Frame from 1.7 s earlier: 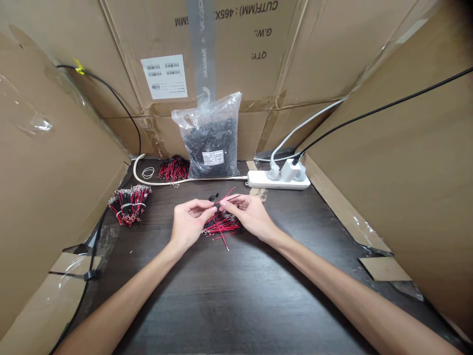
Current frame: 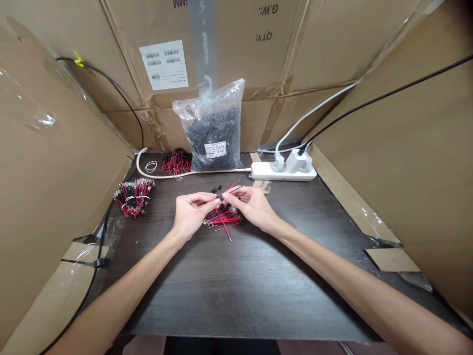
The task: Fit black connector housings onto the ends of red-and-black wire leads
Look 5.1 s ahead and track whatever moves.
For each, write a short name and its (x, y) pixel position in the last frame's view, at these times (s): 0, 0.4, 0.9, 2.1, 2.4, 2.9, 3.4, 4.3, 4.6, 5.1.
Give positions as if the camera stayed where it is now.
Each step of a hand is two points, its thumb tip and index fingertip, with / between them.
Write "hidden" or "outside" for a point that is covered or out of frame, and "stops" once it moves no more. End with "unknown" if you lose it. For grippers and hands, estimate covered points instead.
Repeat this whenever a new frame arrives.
red-and-black wire lead: (230, 190) (230, 189) (225, 194) (209, 191) (212, 200) (212, 197) (211, 194) stops
left hand: (223, 202)/(217, 199) (220, 201)/(215, 196) (222, 202)/(214, 198) (205, 194)/(197, 195) (205, 197)/(201, 195) (204, 195)/(201, 192) (202, 190)/(199, 185) (201, 189)/(195, 181) (211, 195)/(201, 183) (214, 192)/(211, 194)
right hand: (220, 195)/(220, 199) (223, 191)/(222, 195) (226, 187)/(223, 188) (238, 175)/(238, 188) (228, 186)/(224, 197) (225, 197)/(225, 207) (222, 198)/(225, 206) (222, 195)/(223, 204) (223, 193)/(225, 202) (220, 197)/(221, 205)

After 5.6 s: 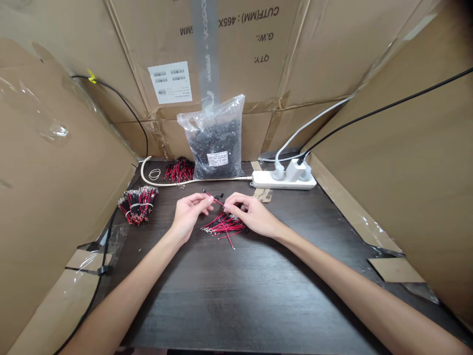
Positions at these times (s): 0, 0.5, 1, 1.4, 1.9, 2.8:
red-and-black wire lead: (214, 199) (213, 199) (206, 197) (179, 166) hidden hidden
left hand: (215, 199)/(214, 201) (212, 198)/(209, 202) (208, 193)/(203, 192) (179, 157)/(178, 156) (193, 187)/(196, 184) (213, 194)/(213, 192)
right hand: (223, 206)/(224, 213) (223, 205)/(225, 213) (231, 199)/(238, 211) (236, 196)/(255, 209) (240, 194)/(259, 201) (232, 194)/(251, 205)

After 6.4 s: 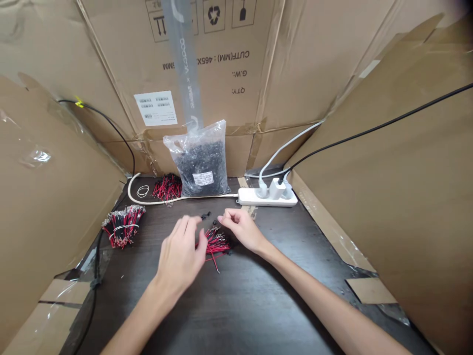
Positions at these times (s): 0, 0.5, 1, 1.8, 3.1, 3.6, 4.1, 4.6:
red-and-black wire lead: hidden hidden hidden (216, 230) (202, 224) stops
left hand: (198, 234)/(202, 226) (200, 217)/(198, 217) (199, 218)/(196, 221) (209, 225)/(211, 224) (204, 225)/(200, 216) (207, 227)/(200, 222) (207, 221)/(200, 215) (204, 221)/(195, 210)
right hand: (216, 216)/(232, 225) (219, 226)/(225, 229) (222, 236)/(220, 234) (222, 232)/(222, 233) (200, 216)/(203, 215) (200, 216)/(201, 215) (200, 212)/(203, 215) (199, 215)/(198, 215)

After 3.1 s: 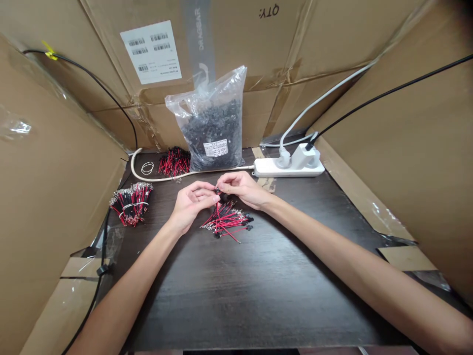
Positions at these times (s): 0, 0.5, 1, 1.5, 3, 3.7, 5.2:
left hand: (222, 199)/(214, 190) (224, 201)/(215, 197) (225, 195)/(214, 189) (221, 194)/(208, 184) (211, 215)/(202, 206) (214, 198)/(211, 196) (242, 226)/(240, 218)
right hand: (216, 189)/(217, 188) (216, 189)/(215, 189) (216, 185)/(218, 189) (216, 189)/(212, 189) (215, 181)/(216, 181) (214, 182)/(214, 180) (245, 207)/(247, 210)

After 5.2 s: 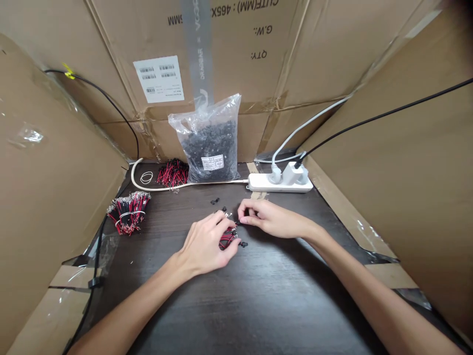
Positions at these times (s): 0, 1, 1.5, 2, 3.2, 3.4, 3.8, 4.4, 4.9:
red-and-black wire lead: hidden hidden (211, 211) (208, 212) (211, 216) (209, 215) (213, 214) (219, 211) (220, 206)
left hand: (236, 239)/(234, 230) (229, 242)/(237, 239) (207, 209)/(208, 204) (199, 211)/(198, 207) (203, 218)/(203, 212) (205, 216)/(204, 211) (207, 217)/(205, 211) (210, 212)/(206, 211) (207, 210)/(202, 211)
right hand: (239, 219)/(241, 222) (241, 195)/(243, 211) (237, 204)/(249, 219) (236, 208)/(246, 217) (218, 218)/(210, 217) (217, 215)/(212, 218) (219, 209)/(219, 204) (231, 194)/(237, 189) (234, 191)/(238, 189)

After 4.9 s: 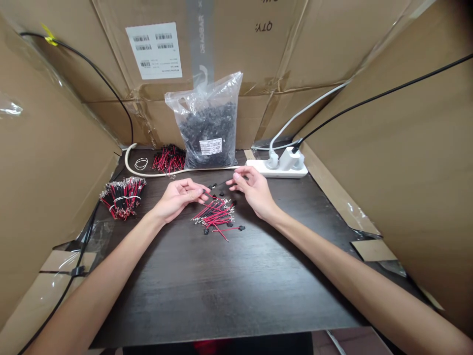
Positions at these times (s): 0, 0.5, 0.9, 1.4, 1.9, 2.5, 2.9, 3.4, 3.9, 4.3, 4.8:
red-and-black wire lead: (218, 188) (218, 185) (218, 186) (216, 192) (217, 194) (205, 188) (202, 183) (216, 185) stops
left hand: (205, 191)/(200, 194) (205, 189)/(205, 182) (207, 191)/(206, 183) (214, 197)/(212, 189) (215, 201)/(217, 196) (198, 192)/(196, 188) (193, 187)/(190, 181) (209, 190)/(205, 184) stops
right hand: (232, 173)/(236, 172) (234, 176)/(238, 173) (226, 188)/(227, 182) (220, 193)/(218, 192) (221, 192)/(220, 193) (230, 188)/(230, 193) (231, 181)/(230, 180) (232, 181)/(235, 176) (231, 183)/(234, 178) (231, 184)/(233, 177) (232, 184)/(235, 173)

